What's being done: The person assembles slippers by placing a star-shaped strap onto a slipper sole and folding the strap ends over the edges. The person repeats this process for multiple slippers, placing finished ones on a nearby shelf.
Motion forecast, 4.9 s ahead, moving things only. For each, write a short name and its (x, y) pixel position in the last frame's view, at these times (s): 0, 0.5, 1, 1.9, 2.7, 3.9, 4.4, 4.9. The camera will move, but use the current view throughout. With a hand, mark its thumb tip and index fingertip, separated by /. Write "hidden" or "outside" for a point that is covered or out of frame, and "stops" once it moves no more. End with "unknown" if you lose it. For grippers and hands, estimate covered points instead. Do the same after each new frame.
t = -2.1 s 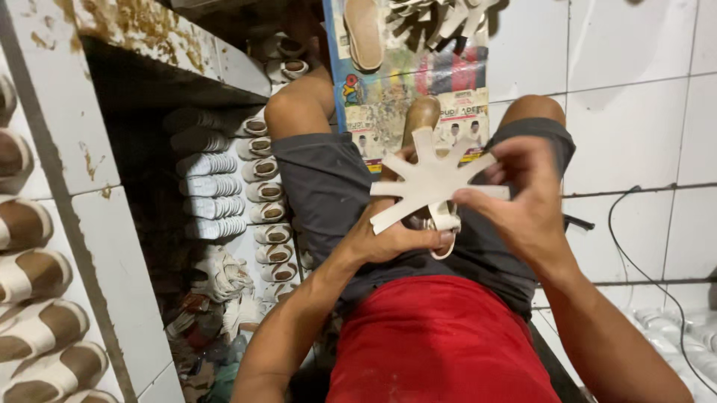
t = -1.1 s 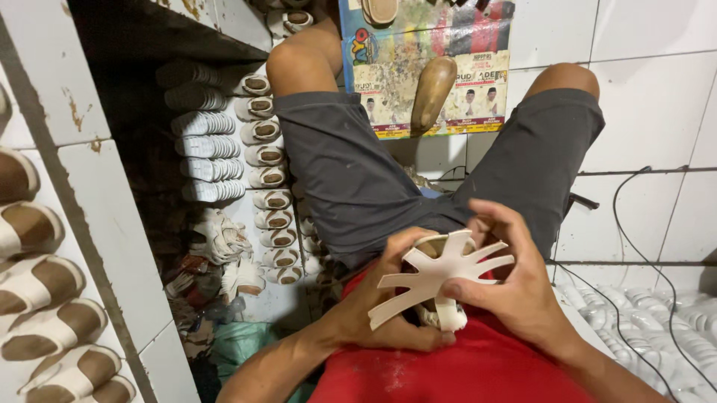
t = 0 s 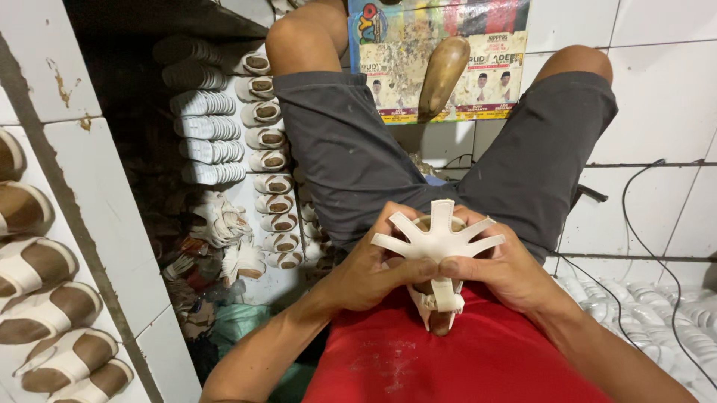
slipper with cream star-shaped strap on a wooden last: (440, 260) (441, 259) (438, 263) (425, 272) (402, 275) (435, 266) (476, 273) (460, 266)
left hand: (430, 265)/(421, 229) (434, 269)/(425, 227) (430, 270)/(422, 235) (415, 283)/(403, 240) (388, 280)/(373, 230) (428, 273)/(425, 231) (454, 264)/(445, 255) (428, 241)/(438, 238)
right hand: (449, 263)/(438, 233) (449, 263)/(444, 233) (446, 268)/(426, 228) (446, 275)/(434, 236) (444, 259)/(437, 266) (444, 262)/(436, 228) (507, 263)/(484, 223) (485, 255)/(475, 215)

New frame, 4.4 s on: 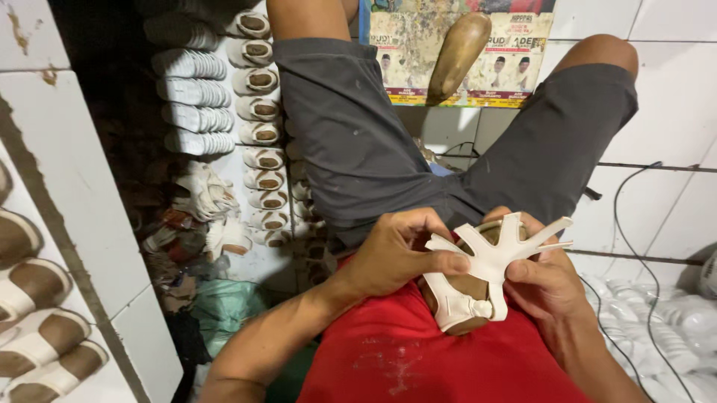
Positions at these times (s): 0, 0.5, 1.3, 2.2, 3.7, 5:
slipper with cream star-shaped strap on a wooden last: (479, 271) (462, 262) (479, 283) (443, 266) (449, 283) (447, 283)
left hand: (457, 261)/(449, 250) (430, 234)/(440, 231) (447, 254)/(457, 253) (442, 254)/(435, 218) (448, 284)/(441, 238) (450, 285)/(438, 227)
right hand: (513, 263)/(489, 219) (490, 254)/(481, 210) (516, 288)/(501, 248) (455, 262)/(451, 186) (480, 247)/(473, 225) (463, 219)/(478, 231)

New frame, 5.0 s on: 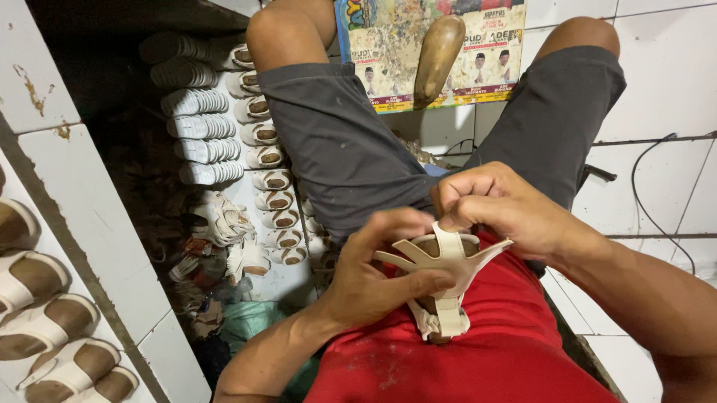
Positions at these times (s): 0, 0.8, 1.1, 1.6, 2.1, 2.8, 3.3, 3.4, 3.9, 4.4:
slipper with cream star-shaped strap on a wooden last: (444, 280) (440, 283) (443, 286) (442, 282) (439, 276) (444, 282) (439, 281) (440, 282) (439, 287) (451, 319)
left hand: (444, 281)/(426, 225) (437, 286)/(425, 240) (439, 293)/(430, 248) (442, 289)/(431, 238) (438, 270)/(428, 228) (443, 282)/(427, 229) (439, 286)/(428, 242) (439, 288)/(428, 245) (438, 294)/(427, 251) (443, 342)/(433, 298)
right hand: (455, 215)/(471, 225) (467, 248)/(453, 227) (474, 249)/(460, 236) (469, 222)/(456, 225) (461, 221)/(460, 217) (445, 216)/(451, 222) (474, 247)/(458, 223) (480, 254)/(459, 227) (469, 253)/(456, 236) (482, 320)/(464, 296)

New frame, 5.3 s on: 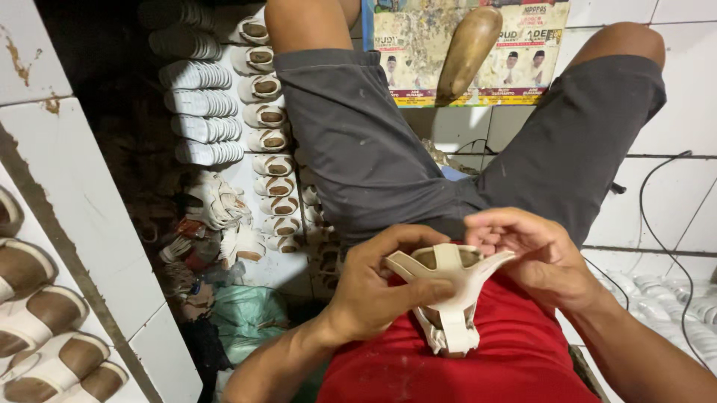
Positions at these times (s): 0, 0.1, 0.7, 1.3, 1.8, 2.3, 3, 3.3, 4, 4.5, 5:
slipper with cream star-shaped strap on a wooden last: (450, 294) (446, 293) (431, 299) (443, 298) (446, 308) (461, 299) (483, 315) (476, 300) (480, 323) (420, 166) (462, 160)
left hand: (447, 294)/(444, 244) (437, 289)/(436, 244) (416, 293)/(418, 254) (435, 293)/(436, 250) (444, 309)/(445, 257) (463, 306)/(438, 221) (477, 283)/(512, 234) (458, 274)/(475, 242) (478, 277)/(504, 231) (415, 161)/(420, 133) (450, 179)/(445, 133)
right hand: (508, 269)/(473, 224) (494, 263)/(470, 234) (458, 256)/(453, 260) (496, 277)/(479, 244) (466, 258)/(463, 263) (492, 277)/(491, 178) (530, 315)/(531, 195) (519, 300)/(535, 179) (521, 338)/(541, 200) (457, 254)/(517, 159) (482, 211)/(520, 163)

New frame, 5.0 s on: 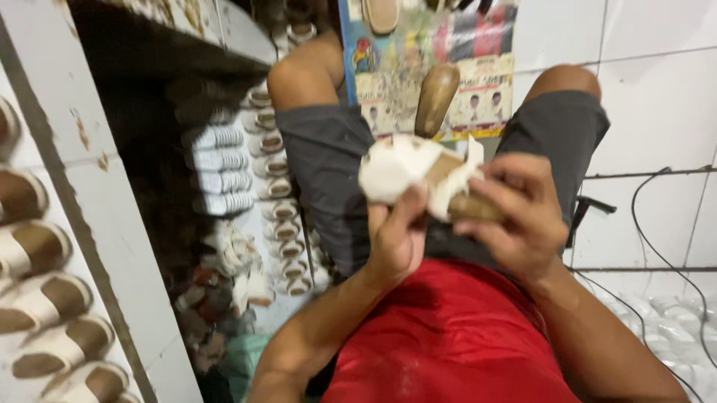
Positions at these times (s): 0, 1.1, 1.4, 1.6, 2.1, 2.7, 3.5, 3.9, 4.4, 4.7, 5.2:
slipper with cream star-shaped strap on a wooden last: (428, 181) (433, 116) (462, 93) (466, 87) (350, 155) (358, 167) (357, 169) (371, 188) (379, 191) (378, 189) (392, 143)
left hand: (419, 197)/(414, 162) (448, 161)/(424, 137) (455, 152)/(429, 140) (453, 157)/(428, 143) (345, 175)/(333, 159) (342, 172)/(332, 164) (351, 193)/(338, 173) (357, 212)/(347, 192) (358, 217)/(344, 210) (357, 219)/(344, 209) (346, 190)/(389, 169)
right hand: (452, 224)/(473, 179) (487, 142)/(481, 120) (502, 142)/(486, 125) (500, 141)/(487, 124) (359, 171)/(343, 150) (340, 139)/(334, 136) (353, 182)/(340, 127) (367, 209)/(378, 170) (359, 178)/(353, 169) (365, 174)/(352, 159) (375, 103)/(378, 115)

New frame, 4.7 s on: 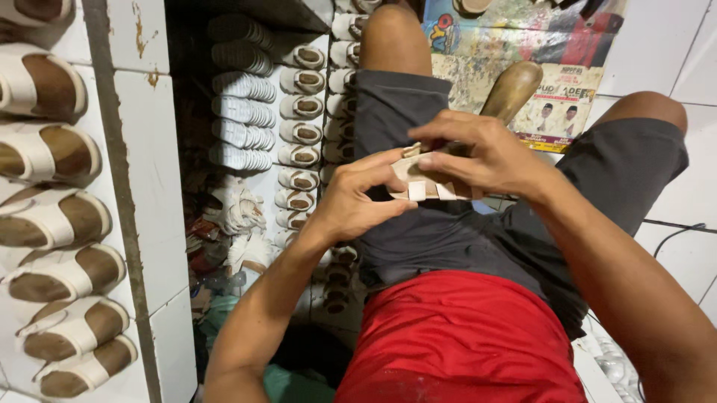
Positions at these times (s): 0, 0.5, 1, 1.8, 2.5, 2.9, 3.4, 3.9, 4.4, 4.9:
slipper with cream star-shaped strap on a wooden last: (439, 179) (467, 132) (483, 127) (507, 158) (434, 154) (440, 166) (442, 148) (515, 103) (512, 120) (460, 115)
left hand: (406, 205)/(395, 191) (412, 171)/(458, 160) (433, 157)/(488, 151) (442, 184)/(431, 165) (409, 177)/(396, 166) (407, 187)/(409, 169) (420, 178)/(407, 155) (489, 149)/(475, 79) (500, 161)/(492, 94) (427, 78)/(489, 78)
right hand: (429, 159)/(418, 140) (458, 84)/(452, 99) (469, 83)/(470, 100) (510, 171)/(501, 98) (419, 140)/(420, 124) (441, 164)/(424, 143) (457, 131)/(451, 86) (527, 148)/(503, 109) (518, 161)/(530, 112) (552, 176)/(557, 136)

